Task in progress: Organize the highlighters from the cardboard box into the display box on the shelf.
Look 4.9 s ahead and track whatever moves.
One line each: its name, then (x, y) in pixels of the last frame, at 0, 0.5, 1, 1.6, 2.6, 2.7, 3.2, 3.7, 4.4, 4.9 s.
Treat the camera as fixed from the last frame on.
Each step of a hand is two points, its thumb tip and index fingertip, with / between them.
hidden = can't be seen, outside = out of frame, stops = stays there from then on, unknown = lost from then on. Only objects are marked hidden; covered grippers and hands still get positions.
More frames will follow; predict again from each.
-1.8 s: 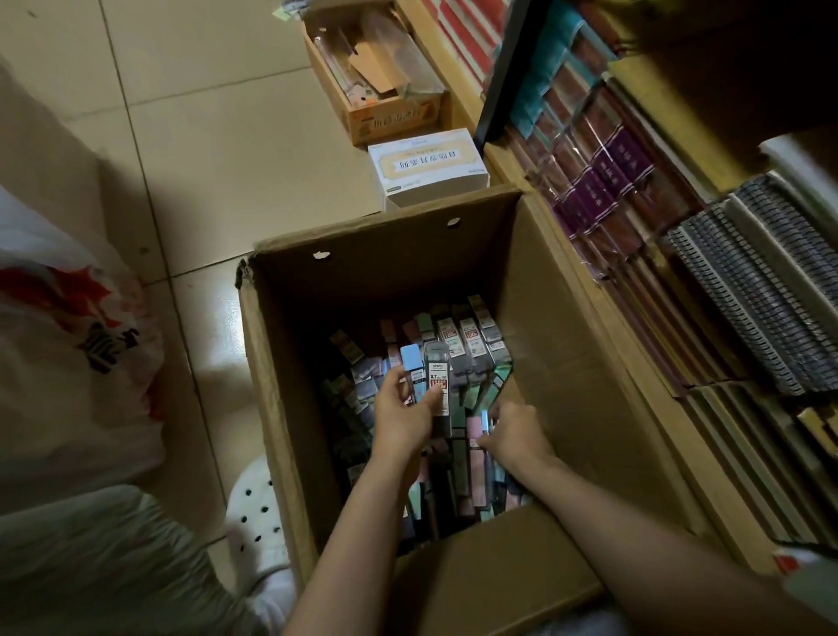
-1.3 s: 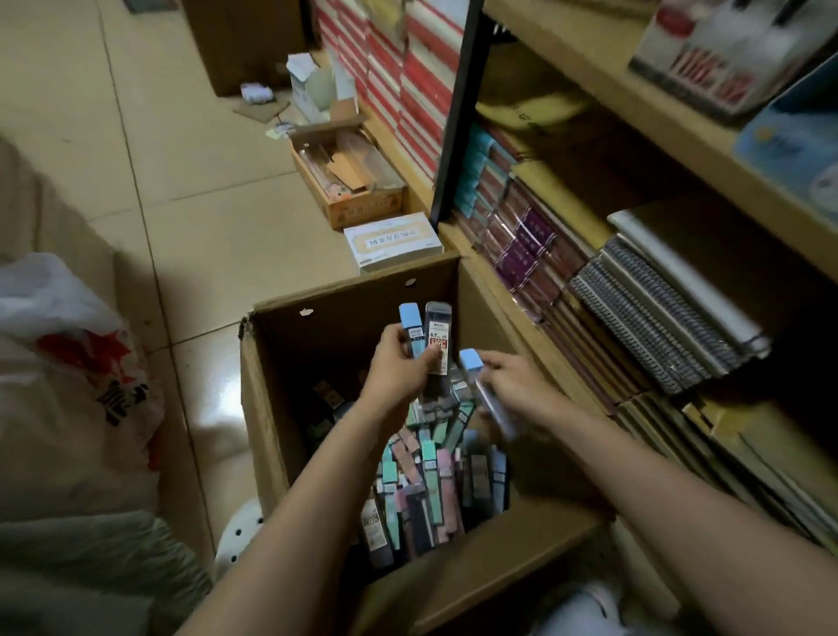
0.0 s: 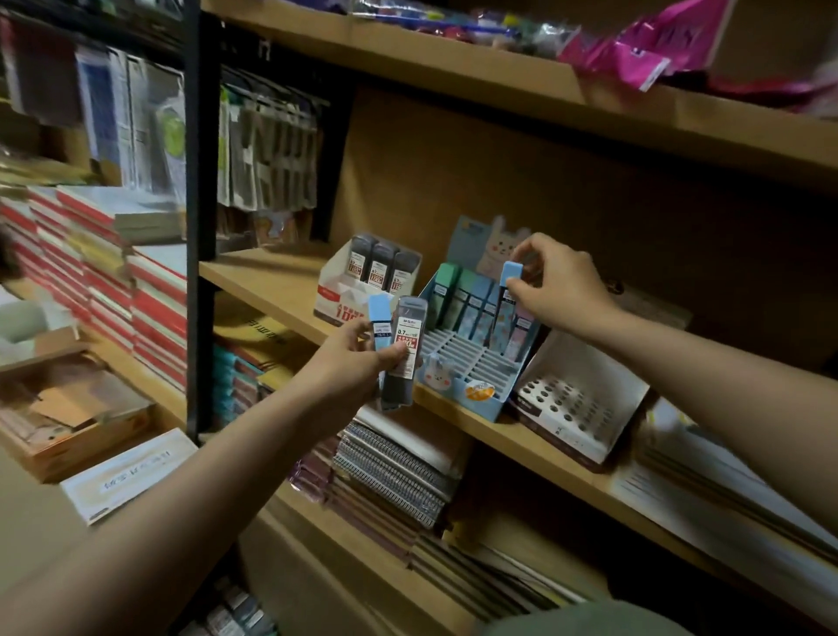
blue-capped slim case: (381, 328) (382, 327) (381, 334) (398, 346) (316, 322) (318, 327) (329, 330) (417, 311) (490, 311) (488, 315)
grey case with red-and-white label: (405, 350) (404, 350) (404, 355) (419, 368) (402, 248) (402, 256) (397, 281) stops
blue-capped slim case: (504, 304) (479, 303) (473, 307) (468, 311) stops
left hand: (402, 347)/(400, 324) (402, 347)/(399, 325) (401, 351)/(394, 329) (415, 366)/(412, 340) (321, 317)/(324, 302) (322, 321)/(326, 306) (334, 325)/(334, 309) (413, 337)/(407, 317) (426, 401)/(434, 341) (427, 403)/(434, 342)
right hand: (509, 277)/(511, 263) (489, 280)/(494, 268) (480, 284)/(486, 275) (485, 285)/(486, 271) (409, 224)/(407, 211) (409, 232)/(408, 217) (404, 255)/(408, 246) (425, 293)/(427, 276) (498, 289)/(501, 280) (497, 292)/(500, 277)

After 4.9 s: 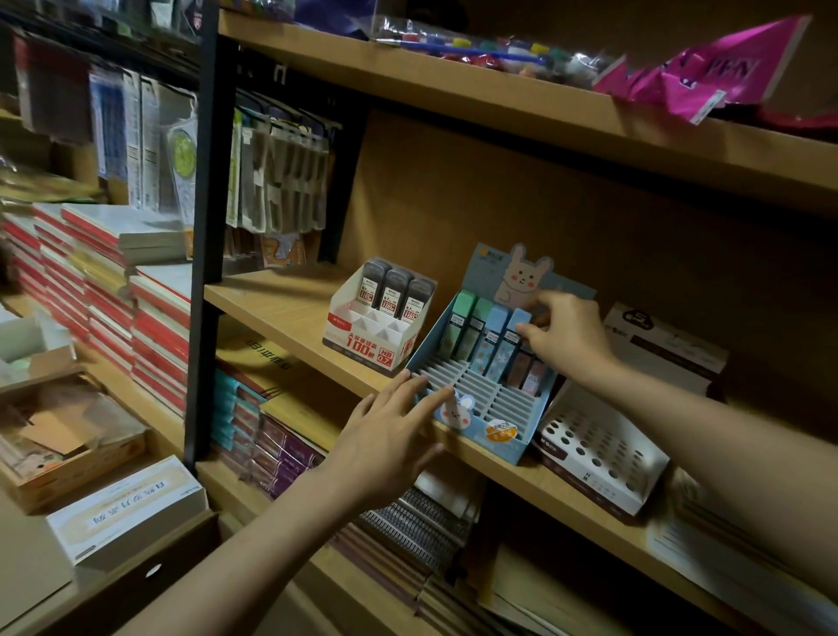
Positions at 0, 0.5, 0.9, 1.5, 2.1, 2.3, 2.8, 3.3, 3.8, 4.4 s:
green-capped slim case: hidden hidden hidden outside outside outside outside outside outside (374, 470)
grey case with red-and-white label: hidden hidden hidden outside outside outside outside outside outside (395, 481)
blue-capped slim case: hidden hidden hidden hidden hidden hidden hidden outside outside (446, 474)
left hand: (445, 444)/(452, 377) (434, 455)/(448, 393) outside outside outside outside outside outside outside (390, 467)/(396, 471)
right hand: (517, 323)/(519, 307) (504, 331)/(513, 301) outside/(293, 544) outside/(286, 575) outside outside outside outside outside (459, 424)/(462, 410)

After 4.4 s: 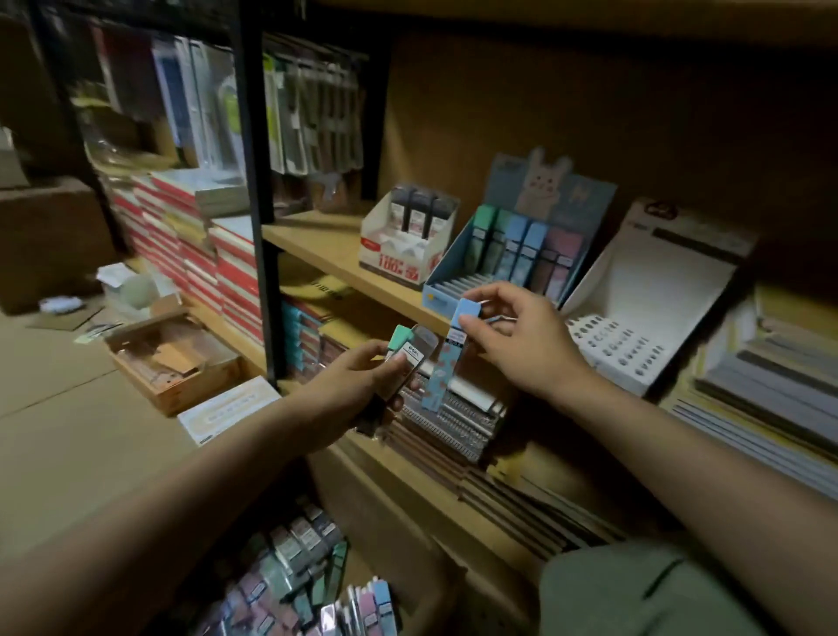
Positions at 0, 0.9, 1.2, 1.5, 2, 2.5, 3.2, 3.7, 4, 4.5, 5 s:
green-capped slim case: (392, 354) (402, 294) (397, 289) (403, 294) (412, 295) (385, 289) (340, 277) (325, 265) (316, 267) (342, 271) (488, 211)
grey case with red-and-white label: (407, 361) (420, 278) (415, 274) (421, 277) (433, 273) (430, 245) (434, 207) (402, 193) (390, 209) (384, 214) (382, 212)
blue-capped slim case: (449, 354) (519, 244) (510, 247) (502, 248) (498, 250) hidden hidden hidden hidden hidden (513, 263)
left hand: (404, 352)/(412, 357) (415, 280)/(426, 276) (409, 277)/(418, 272) (417, 279)/(425, 274) (423, 277)/(435, 274) (392, 261)/(408, 267) (341, 265)/(351, 251) (320, 254)/(325, 242) (310, 256)/(312, 242) (336, 262)/(338, 250) (440, 296)/(433, 247)
right hand: (460, 313)/(462, 301) (529, 211)/(535, 206) (519, 217)/(525, 209) (512, 222)/(516, 216) (498, 234)/(509, 203) (453, 224)/(457, 205) (434, 183)/(436, 170) (406, 168)/(409, 153) (390, 184)/(392, 174) (384, 185)/(386, 178) (494, 180)/(503, 160)

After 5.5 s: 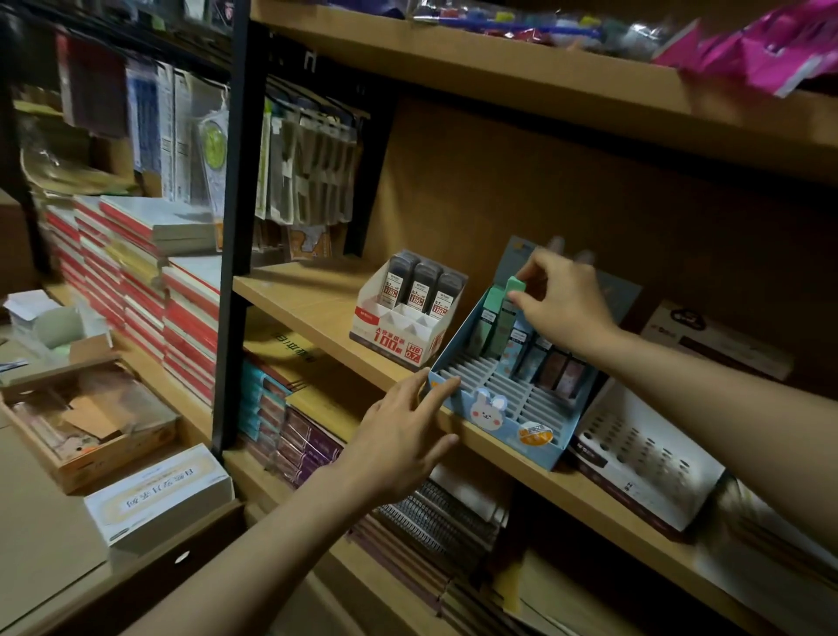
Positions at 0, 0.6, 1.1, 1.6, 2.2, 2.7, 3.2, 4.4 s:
left hand: (459, 434)/(458, 368) (458, 433)/(458, 368) (457, 435)/(459, 368) outside outside outside outside outside
right hand: (507, 291)/(519, 284) (511, 287)/(522, 286) (507, 288)/(520, 299) (302, 628)/(300, 626) outside outside outside outside

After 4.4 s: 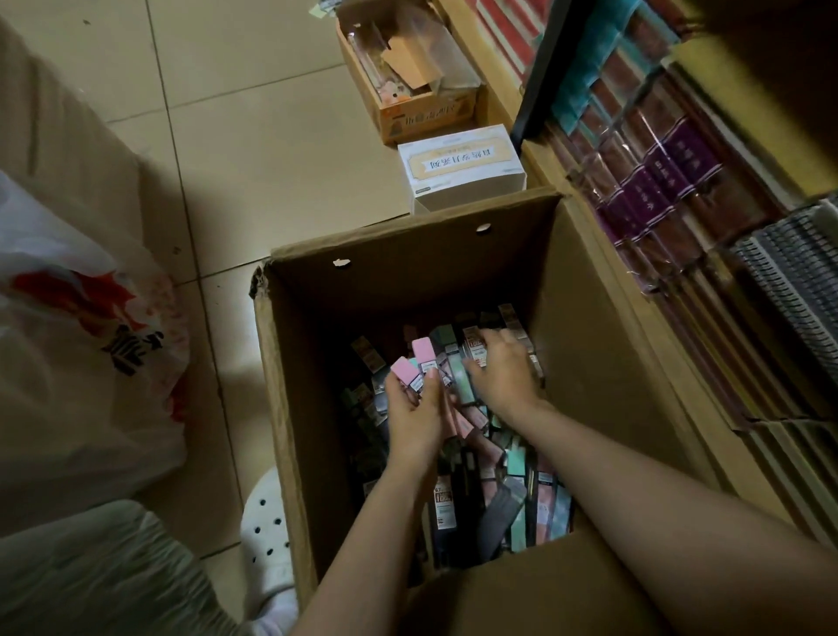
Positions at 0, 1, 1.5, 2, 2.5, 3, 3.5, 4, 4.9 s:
pink-capped slim case: (429, 367) outside hidden hidden hidden hidden hidden hidden hidden
grey case with red-and-white label: (477, 349) (710, 370) hidden hidden outside hidden hidden hidden hidden
left hand: (434, 369)/(425, 358) (690, 247)/(666, 224) unknown
right hand: (465, 356)/(479, 330) (707, 417)/(744, 262) unknown

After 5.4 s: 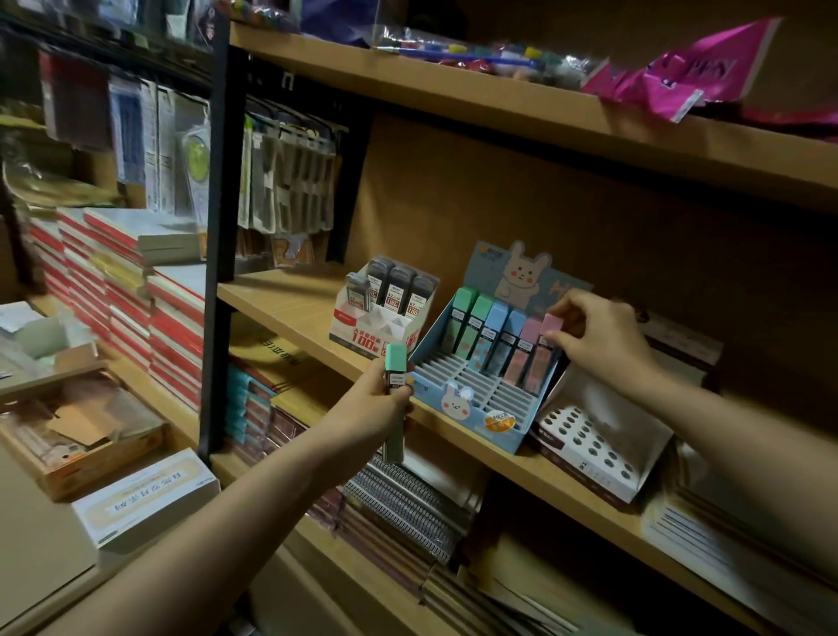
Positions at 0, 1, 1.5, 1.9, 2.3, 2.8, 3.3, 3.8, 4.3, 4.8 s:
green-capped slim case: (394, 397) (398, 347) (469, 319) (452, 319) (455, 321) hidden hidden hidden hidden hidden
pink-capped slim case: (541, 351) (514, 347) (514, 347) hidden hidden hidden hidden hidden hidden hidden
left hand: (410, 386)/(416, 359) (398, 352)/(403, 328) (427, 424)/(433, 364) (421, 420)/(431, 362) (416, 421)/(428, 363) outside outside outside outside outside
right hand: (544, 337)/(545, 317) (408, 323)/(408, 303) (470, 289)/(478, 271) (453, 296)/(457, 284) (451, 300)/(465, 277) outside outside outside outside outside

